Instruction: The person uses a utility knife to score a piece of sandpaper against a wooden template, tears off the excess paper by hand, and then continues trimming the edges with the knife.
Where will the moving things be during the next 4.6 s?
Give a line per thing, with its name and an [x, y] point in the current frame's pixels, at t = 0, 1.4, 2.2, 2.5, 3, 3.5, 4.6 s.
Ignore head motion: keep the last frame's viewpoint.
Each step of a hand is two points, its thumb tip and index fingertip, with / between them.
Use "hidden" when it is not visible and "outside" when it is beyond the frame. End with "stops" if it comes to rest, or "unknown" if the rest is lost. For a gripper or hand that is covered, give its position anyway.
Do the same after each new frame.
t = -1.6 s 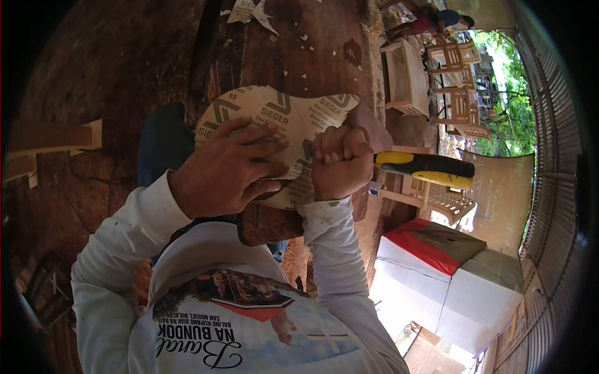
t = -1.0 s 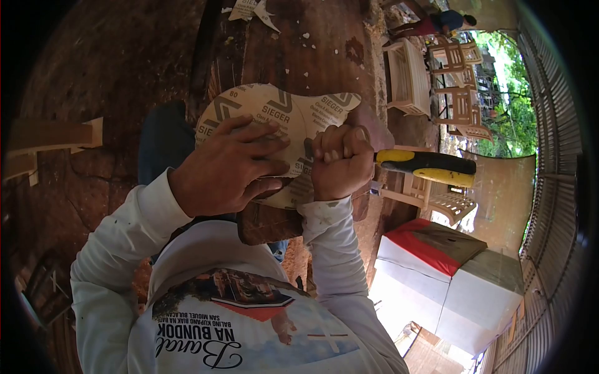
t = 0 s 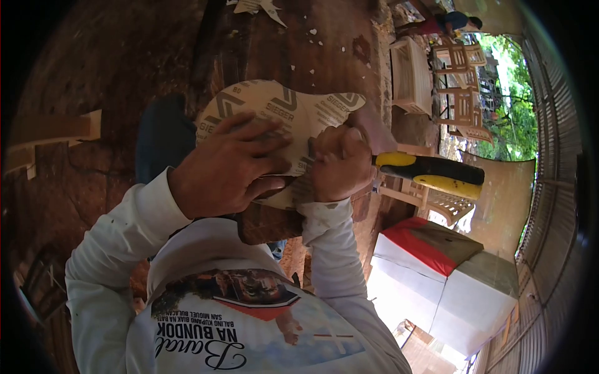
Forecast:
chisel with yellow and black handle: [404, 165] [403, 167] [422, 202] [438, 226] [412, 171] [410, 160] [401, 186]
tan printed sandpaper sheet: [285, 137] [282, 140] [295, 151] [304, 152] [296, 155] [294, 154] [287, 150]
left hand: [276, 187]/[281, 169] [278, 186]/[281, 168] [268, 187]/[292, 164] [266, 201]/[298, 175] [283, 215]/[304, 173] [284, 189]/[294, 169] [283, 191]/[289, 170]
right hand: [351, 132]/[338, 148] [336, 142]/[333, 148] [380, 186]/[374, 205] [400, 203]/[383, 218] [378, 141]/[360, 161] [377, 137]/[360, 158] [366, 150]/[346, 164]

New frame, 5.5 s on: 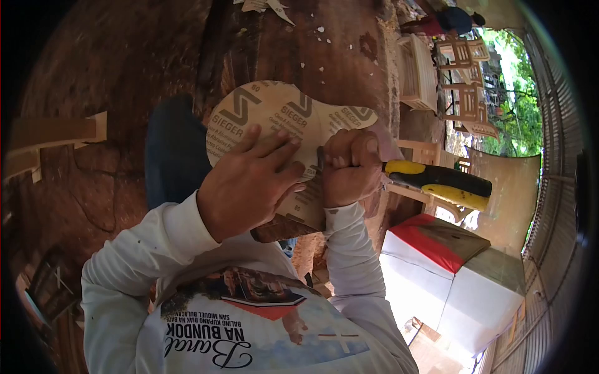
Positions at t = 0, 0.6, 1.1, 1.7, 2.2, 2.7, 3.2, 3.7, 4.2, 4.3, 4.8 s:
chisel with yellow and black handle: [412, 174] [411, 168] [416, 156] [428, 165] [420, 163] [419, 162] [417, 161] [414, 151] stops
right hand: [373, 141]/[353, 157] [347, 136]/[340, 147] [324, 155]/[343, 137] [372, 132]/[372, 158] [376, 133]/[365, 151] [379, 132]/[363, 151] [375, 131]/[360, 149] [362, 119]/[352, 142] [340, 132]/[343, 137] [339, 135]/[344, 136] [335, 146]/[340, 137]

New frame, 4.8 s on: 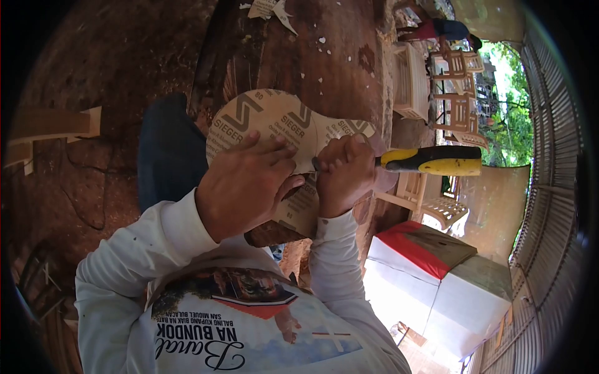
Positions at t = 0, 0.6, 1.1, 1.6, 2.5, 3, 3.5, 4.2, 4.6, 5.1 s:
chisel with yellow and black handle: [405, 160] [415, 177] [410, 172] [408, 165] [404, 164] [402, 156] [406, 164] [417, 187] [418, 153] [416, 161]
tan printed sandpaper sheet: [290, 151] [296, 153] [295, 151] [295, 151] [294, 151] [295, 155] [297, 159] [322, 168] [321, 163] [309, 164]
left hand: [295, 182]/[289, 165] [294, 191]/[293, 172] [293, 189]/[292, 171] [293, 188]/[291, 171] [292, 185]/[290, 169] [293, 181]/[292, 163] [295, 181]/[291, 165] [292, 192]/[315, 173] [299, 191]/[322, 165] [281, 193]/[311, 165]
right hand: [330, 156]/[335, 147] [378, 144]/[368, 167] [376, 142]/[359, 159] [369, 133]/[354, 152] [349, 132]/[340, 150] [338, 141]/[341, 145] [353, 149]/[350, 156] [390, 163]/[377, 177] [383, 144]/[373, 155] [392, 141]/[370, 163]

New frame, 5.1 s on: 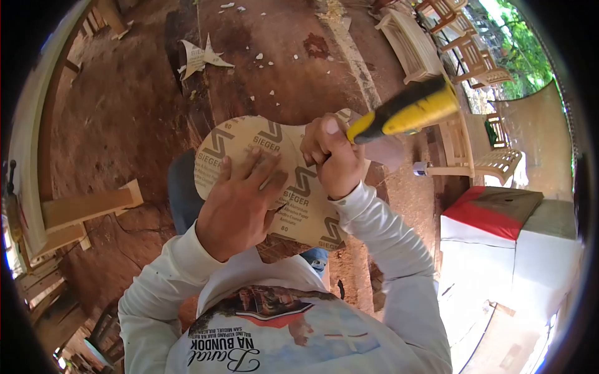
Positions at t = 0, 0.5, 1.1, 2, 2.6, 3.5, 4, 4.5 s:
chisel with yellow and black handle: [376, 123] [377, 138] [381, 129] [371, 139] [375, 136] [379, 111] [386, 131] [372, 124]
tan printed sandpaper sheet: [281, 174] [276, 171] [271, 170] stops
left hand: [266, 209]/[281, 174] [272, 198]/[279, 160] [277, 192]/[273, 167] [276, 196]/[276, 170] [274, 197]/[274, 170] [274, 193]/[271, 171] stops
right hand: [328, 117]/[327, 150] [323, 127]/[316, 145] [328, 117]/[325, 141] [313, 120]/[312, 145] [319, 123]/[317, 145] [308, 137]/[311, 131] [323, 123]/[330, 146] [316, 121]/[324, 144]

